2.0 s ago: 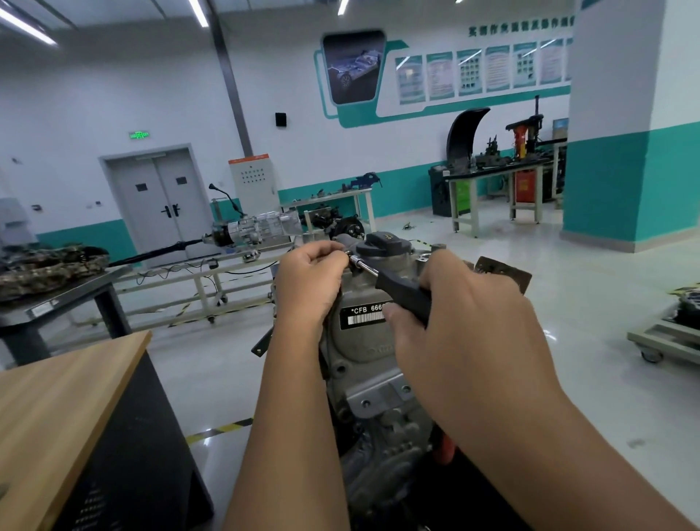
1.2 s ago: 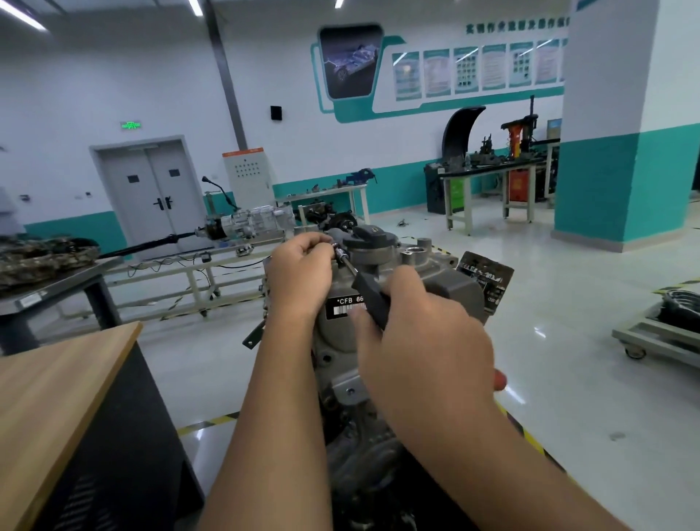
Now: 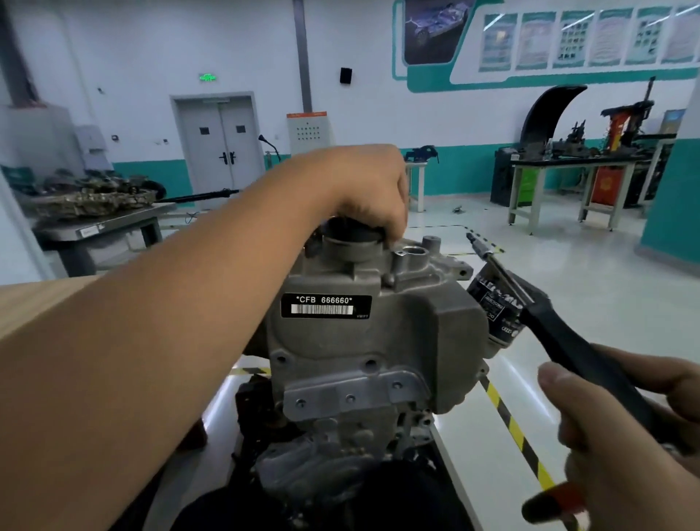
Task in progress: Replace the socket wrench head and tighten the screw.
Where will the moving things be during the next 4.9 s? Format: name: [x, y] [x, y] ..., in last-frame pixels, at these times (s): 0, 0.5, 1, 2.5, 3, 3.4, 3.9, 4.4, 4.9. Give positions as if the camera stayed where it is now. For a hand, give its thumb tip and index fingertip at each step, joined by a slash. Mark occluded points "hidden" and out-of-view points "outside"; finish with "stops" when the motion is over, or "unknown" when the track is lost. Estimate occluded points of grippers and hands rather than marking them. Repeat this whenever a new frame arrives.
red-handled ratchet wrench with black driver extension: hidden hidden [506, 304] [457, 253] [443, 285] [448, 291] [476, 301] [505, 303] [489, 309]
left hand: [399, 244]/[406, 229] [400, 237]/[405, 227] [397, 240]/[395, 231] [400, 236]/[394, 225] [398, 232]/[398, 226] [400, 231]/[397, 220] [404, 238]/[390, 225] [414, 236]/[398, 224] [400, 239]/[392, 230]

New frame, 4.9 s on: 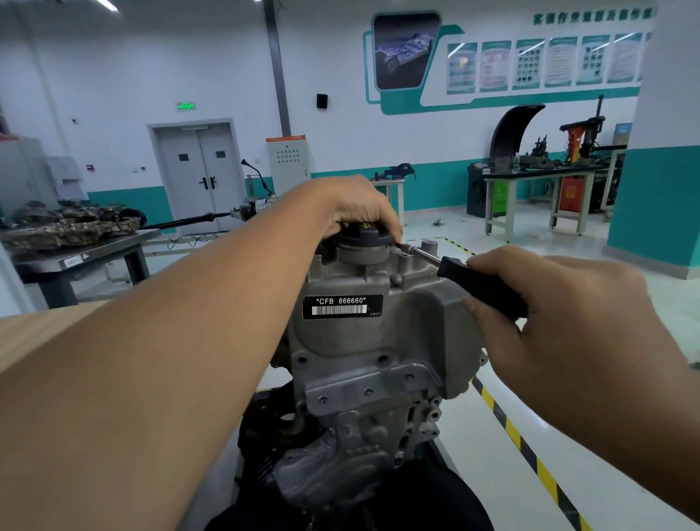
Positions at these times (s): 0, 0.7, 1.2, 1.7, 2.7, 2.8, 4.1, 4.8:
red-handled ratchet wrench with black driver extension: [490, 290] [503, 282] [512, 279] [506, 279] [491, 294] [489, 293] [434, 270] [429, 296]
left hand: [401, 244]/[392, 237] [408, 243]/[395, 234] [413, 243]/[391, 233] [419, 241]/[397, 236] [402, 243]/[401, 239] [402, 243]/[401, 239] [405, 244]/[398, 235] [419, 276]/[422, 258]
right hand: [476, 301]/[472, 282] [484, 288]/[474, 259] [499, 283]/[492, 246] [489, 293]/[485, 260] [481, 297]/[472, 278] [481, 297]/[472, 277] [442, 289]/[428, 249] [430, 352]/[441, 277]

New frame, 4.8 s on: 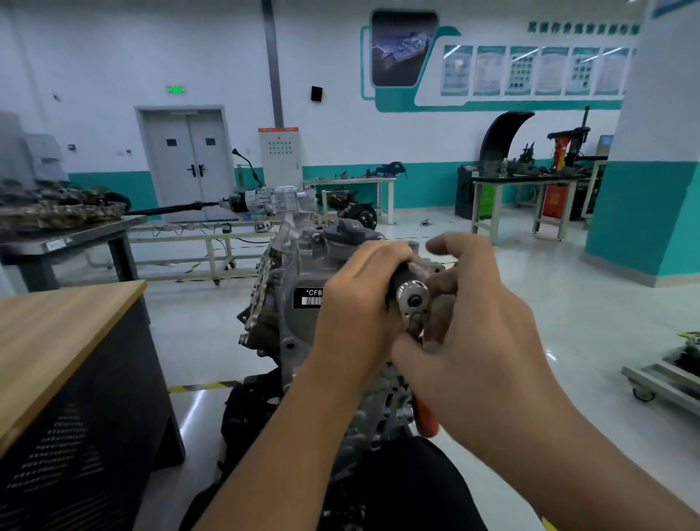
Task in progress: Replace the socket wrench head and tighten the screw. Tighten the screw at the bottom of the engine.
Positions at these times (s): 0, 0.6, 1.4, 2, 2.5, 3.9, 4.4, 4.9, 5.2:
red-handled ratchet wrench with black driver extension: [407, 291] [422, 287] [460, 292] [445, 301] [439, 283] [436, 298] [434, 259] [397, 360] [375, 420]
left hand: [400, 274]/[403, 258] [440, 243]/[426, 252] [465, 251]/[443, 278] [457, 252]/[436, 277] [419, 264]/[417, 255] [387, 238]/[373, 232] [385, 234]/[373, 228] [397, 235]/[375, 221] [303, 212]/[301, 225]
right hand: [406, 339]/[416, 275] [462, 348]/[460, 314] [476, 352]/[467, 353] [515, 303]/[495, 269] [452, 303]/[440, 287] [406, 295]/[434, 314] [404, 250]/[436, 283] unknown

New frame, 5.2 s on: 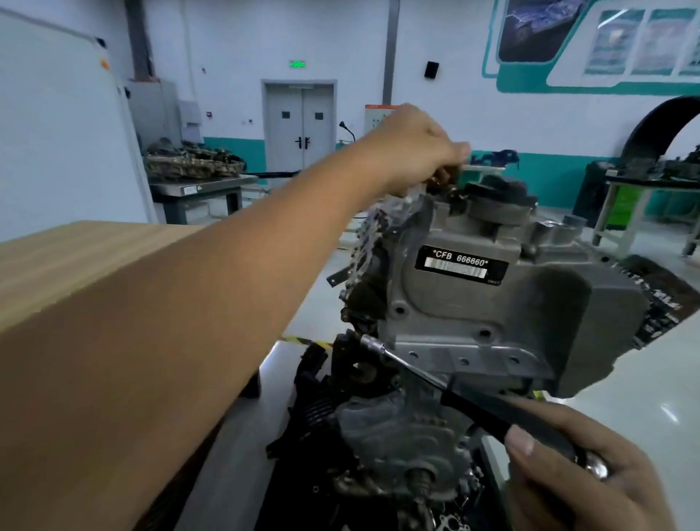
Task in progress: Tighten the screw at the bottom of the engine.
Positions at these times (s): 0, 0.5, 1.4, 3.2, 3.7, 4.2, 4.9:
red-handled ratchet wrench with black driver extension: [514, 423] [162, 387] [133, 430] hidden [442, 483] [438, 495] [433, 512]
small metal screw: hidden outside hidden [356, 405] [378, 386] [377, 394] [376, 405]
left hand: [444, 161]/[436, 177] outside outside [353, 385]/[360, 398] [373, 373]/[376, 374] [396, 394]/[397, 413] [373, 376]/[392, 401]
right hand: [489, 464]/[481, 404] [151, 376]/[156, 387] [139, 418]/[149, 444] unknown

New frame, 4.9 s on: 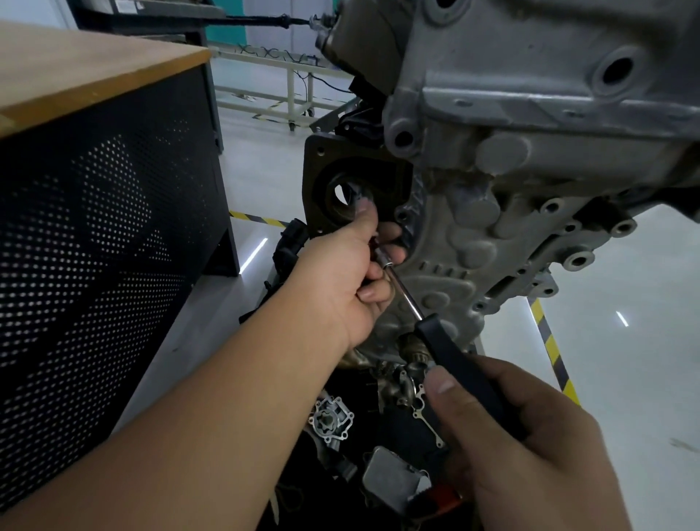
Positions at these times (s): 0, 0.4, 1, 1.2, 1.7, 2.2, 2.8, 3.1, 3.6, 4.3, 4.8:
red-handled ratchet wrench with black driver extension: [468, 374] [458, 376] [429, 388] [432, 363] [411, 345] [420, 344] [413, 370] [421, 347] [462, 350] [369, 360] [432, 381]
left hand: [372, 203]/[399, 237] [385, 220]/[403, 234] [406, 209]/[403, 245] [408, 203]/[395, 232] [395, 227]/[386, 221] [402, 225]/[389, 227] [403, 223]/[390, 226] [400, 222]/[388, 227] [396, 223]/[386, 223] [401, 202]/[405, 214] [398, 215]/[400, 225]
right hand: [426, 387]/[433, 342] [417, 371]/[425, 354] [397, 380]/[399, 365] [402, 354]/[400, 346] [397, 303]/[390, 341] [383, 333]/[382, 336] [402, 345]/[399, 362] [396, 341]/[392, 373] [426, 352]/[418, 363] [351, 360]/[377, 328] [403, 378]/[396, 358]

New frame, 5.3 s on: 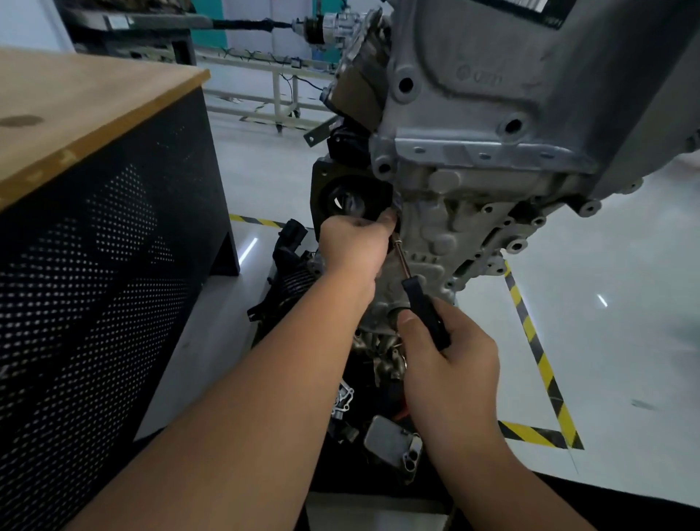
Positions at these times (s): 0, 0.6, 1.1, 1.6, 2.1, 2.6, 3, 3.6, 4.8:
red-handled ratchet wrench with black driver extension: [427, 313] [415, 319] [408, 321] [409, 321] [415, 316] [414, 317] [412, 318] [408, 308] [394, 313]
left hand: [390, 211]/[374, 238] [390, 222]/[373, 224] [390, 224]/[377, 224] [390, 223]/[379, 225] [387, 220]/[381, 223] [385, 225]/[373, 224] [390, 224]/[377, 226] [387, 226]/[376, 225] [389, 220]/[379, 223]
right hand: [407, 315]/[402, 329] [399, 315]/[408, 292] [384, 327]/[411, 291] [388, 321]/[411, 287] [396, 313]/[418, 284] [394, 314]/[410, 288] [392, 315]/[394, 296] [384, 315]/[395, 288] [368, 310]/[367, 308]

